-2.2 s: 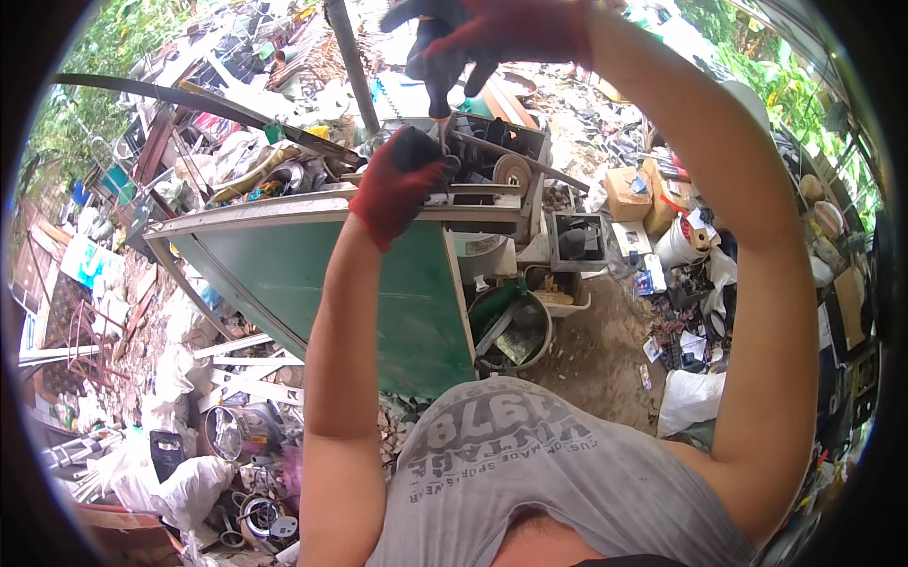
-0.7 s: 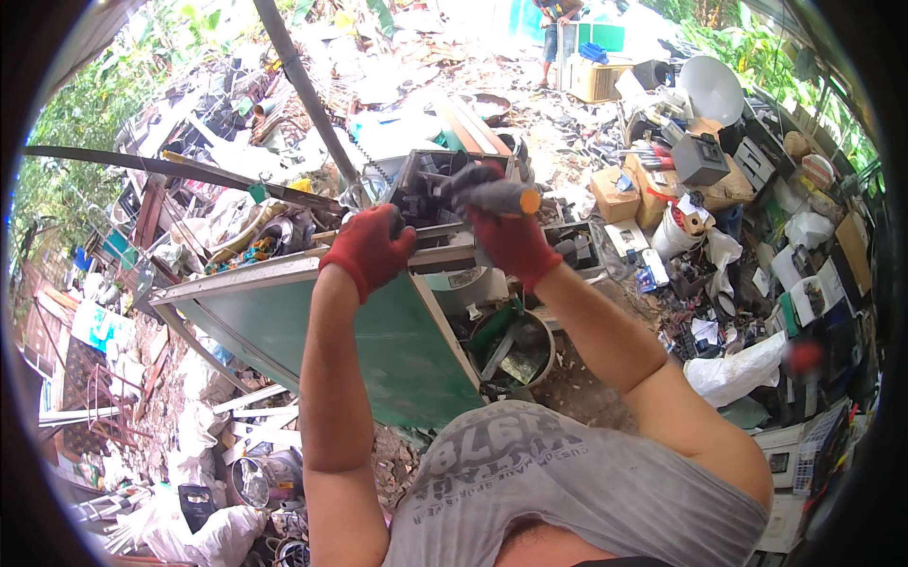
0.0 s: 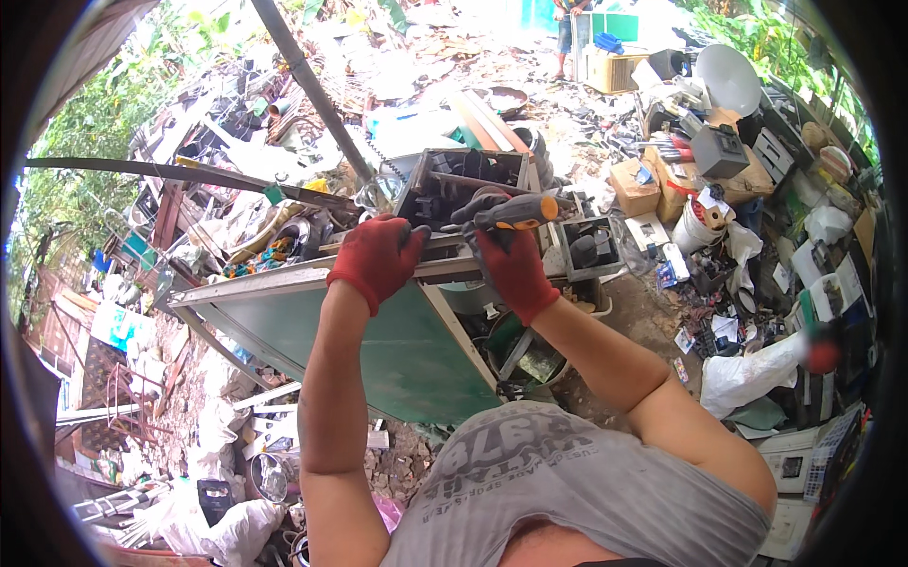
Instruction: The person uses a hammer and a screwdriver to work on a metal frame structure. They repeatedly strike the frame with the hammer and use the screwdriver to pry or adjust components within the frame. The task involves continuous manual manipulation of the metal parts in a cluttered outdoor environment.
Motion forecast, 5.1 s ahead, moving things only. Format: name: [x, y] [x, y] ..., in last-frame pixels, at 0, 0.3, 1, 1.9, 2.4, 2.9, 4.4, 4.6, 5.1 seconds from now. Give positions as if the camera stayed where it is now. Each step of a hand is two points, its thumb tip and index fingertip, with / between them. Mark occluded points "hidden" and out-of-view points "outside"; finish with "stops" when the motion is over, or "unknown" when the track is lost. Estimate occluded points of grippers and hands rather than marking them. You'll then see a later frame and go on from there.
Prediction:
black and orange screwdriver: [504, 215] [501, 213] [497, 217] [499, 223] [501, 223] [524, 158] [361, 180] [360, 182] [351, 190]
small grey metal strip: hidden hidden [415, 234] [421, 191] [425, 171] hidden hidden hidden hidden
left hand: [418, 238]/[399, 235] [414, 242]/[401, 239] [411, 241]/[390, 241] [405, 222]/[389, 235] [410, 160]/[399, 170] [386, 216]/[412, 224] [400, 250]/[411, 230] [401, 250]/[411, 238] [401, 234]/[414, 233]
right hand: [477, 233]/[481, 212] [474, 233]/[478, 217] [471, 234]/[473, 223] [472, 241]/[474, 226] [475, 239]/[479, 221] [477, 183]/[472, 167] [375, 236]/[382, 216] [308, 128]/[315, 119] [261, 146]/[297, 186]

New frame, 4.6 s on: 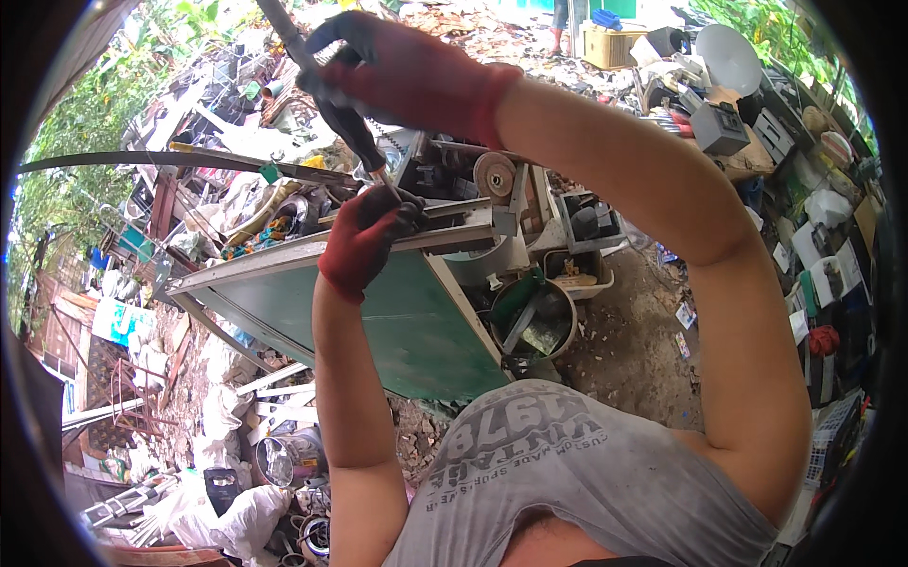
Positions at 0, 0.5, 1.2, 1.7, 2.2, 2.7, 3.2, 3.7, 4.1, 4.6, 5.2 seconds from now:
left hand: [405, 215]/[415, 203] [405, 198]/[419, 198] [410, 197]/[424, 197] [412, 195]/[422, 198] [404, 201]/[405, 203] [412, 198]/[413, 191] [419, 193]/[420, 182] [425, 194]/[413, 177] [405, 188]/[413, 183] [408, 190]/[410, 186] [408, 199]/[409, 191]
right hand: [310, 88]/[316, 82] [260, 108]/[298, 149] [352, 140]/[385, 101] [315, 156]/[356, 132] [325, 152]/[342, 138] [327, 157]/[349, 124] [332, 117]/[341, 119] [509, 247]/[512, 198] [460, 247]/[466, 209] [460, 249]/[464, 217] [460, 254]/[466, 219]

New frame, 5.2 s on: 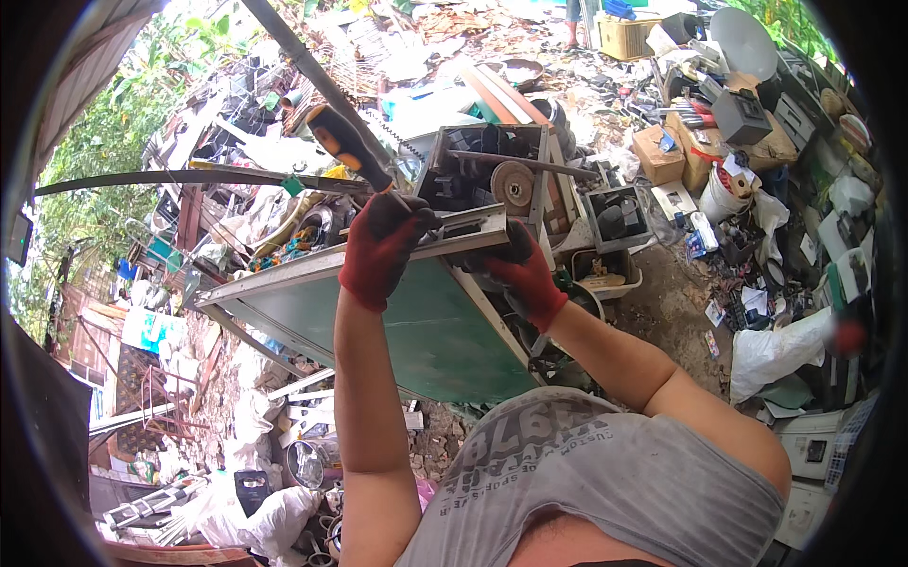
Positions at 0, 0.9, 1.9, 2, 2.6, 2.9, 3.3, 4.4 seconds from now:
black and orange screwdriver: [365, 163] [374, 156] [372, 158] [368, 159] [371, 158] [368, 159] [390, 157] [423, 147]
green panel with aluminium frame: [400, 318] [402, 318] [403, 312] [404, 316] [409, 319] [409, 322] [409, 325] [379, 328]
left hand: [422, 215]/[423, 206] [425, 212]/[432, 206] [433, 207]/[429, 209] [433, 208]/[429, 209] [433, 207]/[426, 210] [435, 210]/[431, 192] [453, 228]/[441, 199] [447, 250]/[420, 221]
right hand: [479, 266]/[483, 231] [477, 275]/[488, 232] [564, 230]/[578, 187] [568, 181]/[582, 147] [485, 86]/[488, 88] [402, 206]/[412, 185] [417, 202]/[411, 188] [432, 196]/[415, 183]

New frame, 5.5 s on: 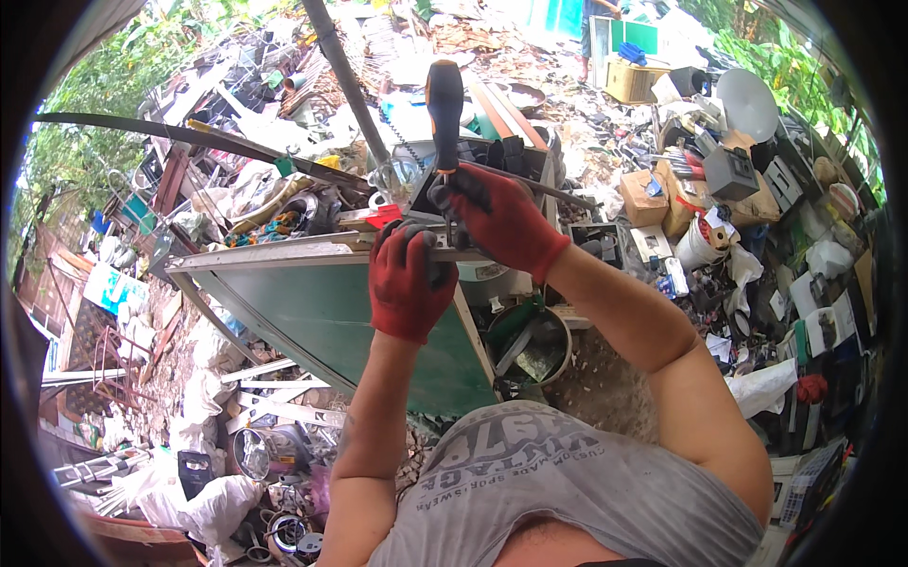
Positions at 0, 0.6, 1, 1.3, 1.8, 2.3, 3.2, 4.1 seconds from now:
black and orange screwdriver: [445, 147] [458, 147] [453, 163] [460, 152] [461, 153] [473, 166] [531, 164] [462, 173]
green panel with aluminium frame: [360, 315] [355, 318] [354, 318] [353, 319] [355, 319] [353, 321] [373, 333] [398, 330]
left hand: [444, 259]/[431, 237] [446, 261]/[430, 240] [446, 263]/[432, 239] [444, 259]/[431, 238] [445, 263]/[421, 232] [442, 262]/[429, 237] [435, 253]/[426, 239] [417, 253]/[438, 245]
right hand: [450, 196]/[440, 180] [447, 200]/[439, 184] [449, 207]/[439, 188] [456, 201]/[447, 184] [453, 204]/[450, 185] [455, 215]/[450, 198] [484, 209]/[478, 190] [453, 228]/[444, 203]

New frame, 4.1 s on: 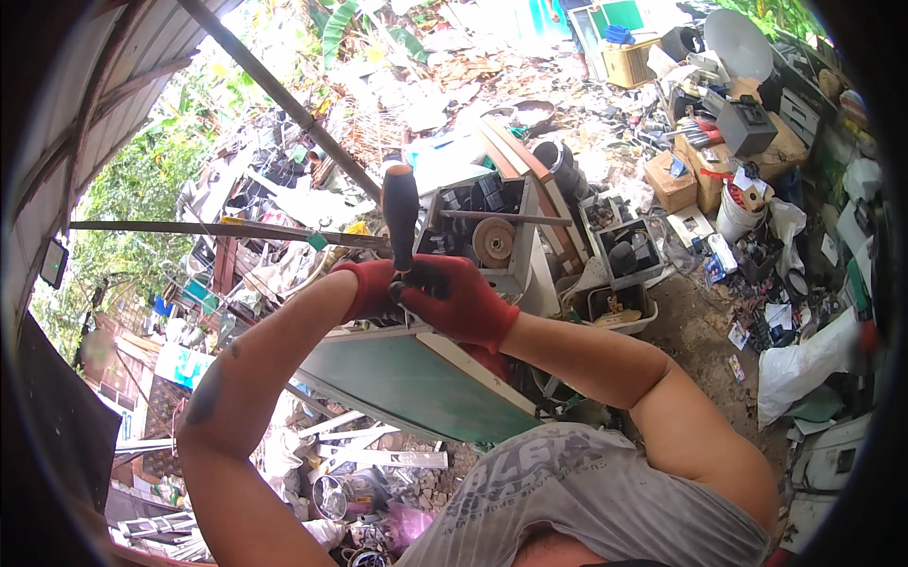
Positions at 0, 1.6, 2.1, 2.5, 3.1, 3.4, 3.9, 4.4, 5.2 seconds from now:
black and orange screwdriver: [402, 247] [419, 228] [417, 220] [419, 222] [419, 221] [418, 227] [416, 223] [419, 218] [421, 217]
left hand: [409, 309]/[428, 298] [409, 321]/[407, 311] [413, 318]/[422, 298] [404, 314]/[409, 288] [405, 313]/[411, 294] [413, 319]/[406, 308] [419, 313]/[417, 308] [411, 320]/[420, 306] [401, 316]/[408, 299]
right hand: [402, 293]/[395, 273] [415, 279]/[404, 267] [416, 269]/[408, 260] [416, 270]/[407, 258] [413, 272]/[408, 263] [415, 282]/[407, 267] [414, 274]/[406, 265] [416, 273]/[406, 262] [417, 269]/[413, 261]

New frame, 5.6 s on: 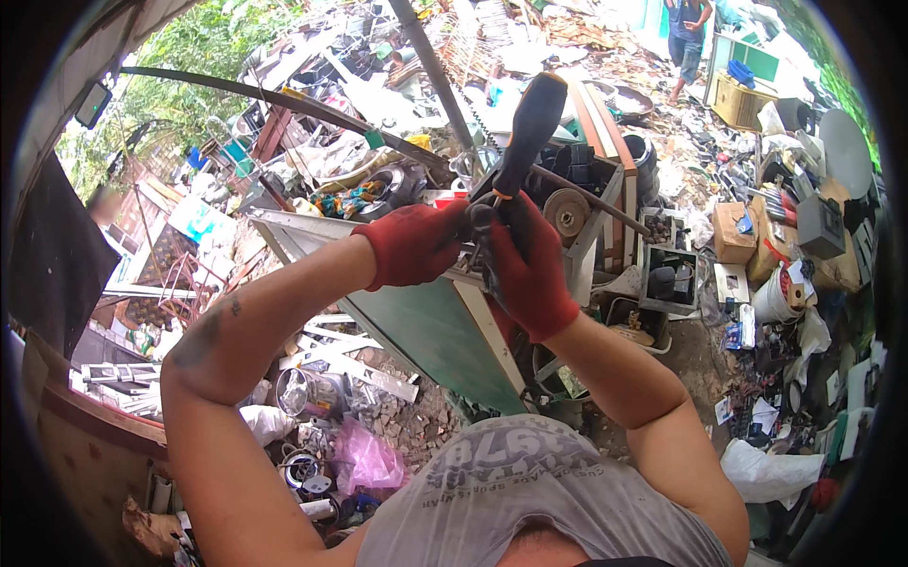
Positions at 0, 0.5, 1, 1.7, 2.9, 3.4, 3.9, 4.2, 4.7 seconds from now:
black and orange screwdriver: [514, 169] [513, 167] [515, 170] [557, 181] [395, 348] [403, 331] [410, 323] stops
green panel with aluminium frame: [417, 323] [409, 317] [409, 317] [371, 284] [355, 295] [357, 285] stops
brass-coloured metal bracket: hidden [393, 246] [393, 246] [382, 228] [350, 277] [355, 268] [351, 274] [362, 279] [373, 281]
left hand: [455, 248]/[465, 223] [496, 172]/[496, 156] [414, 117]/[426, 124] [392, 213]/[419, 210] [356, 259]/[367, 258] [346, 278]/[370, 256] [336, 301]/[347, 238] [341, 307]/[367, 267] [352, 306]/[387, 259]
right hand: [486, 220]/[484, 203] [481, 219]/[478, 202] [483, 224]/[478, 211] [513, 188]/[513, 175] [431, 335]/[423, 308] [441, 324]/[432, 293] [450, 318]/[437, 282] stops

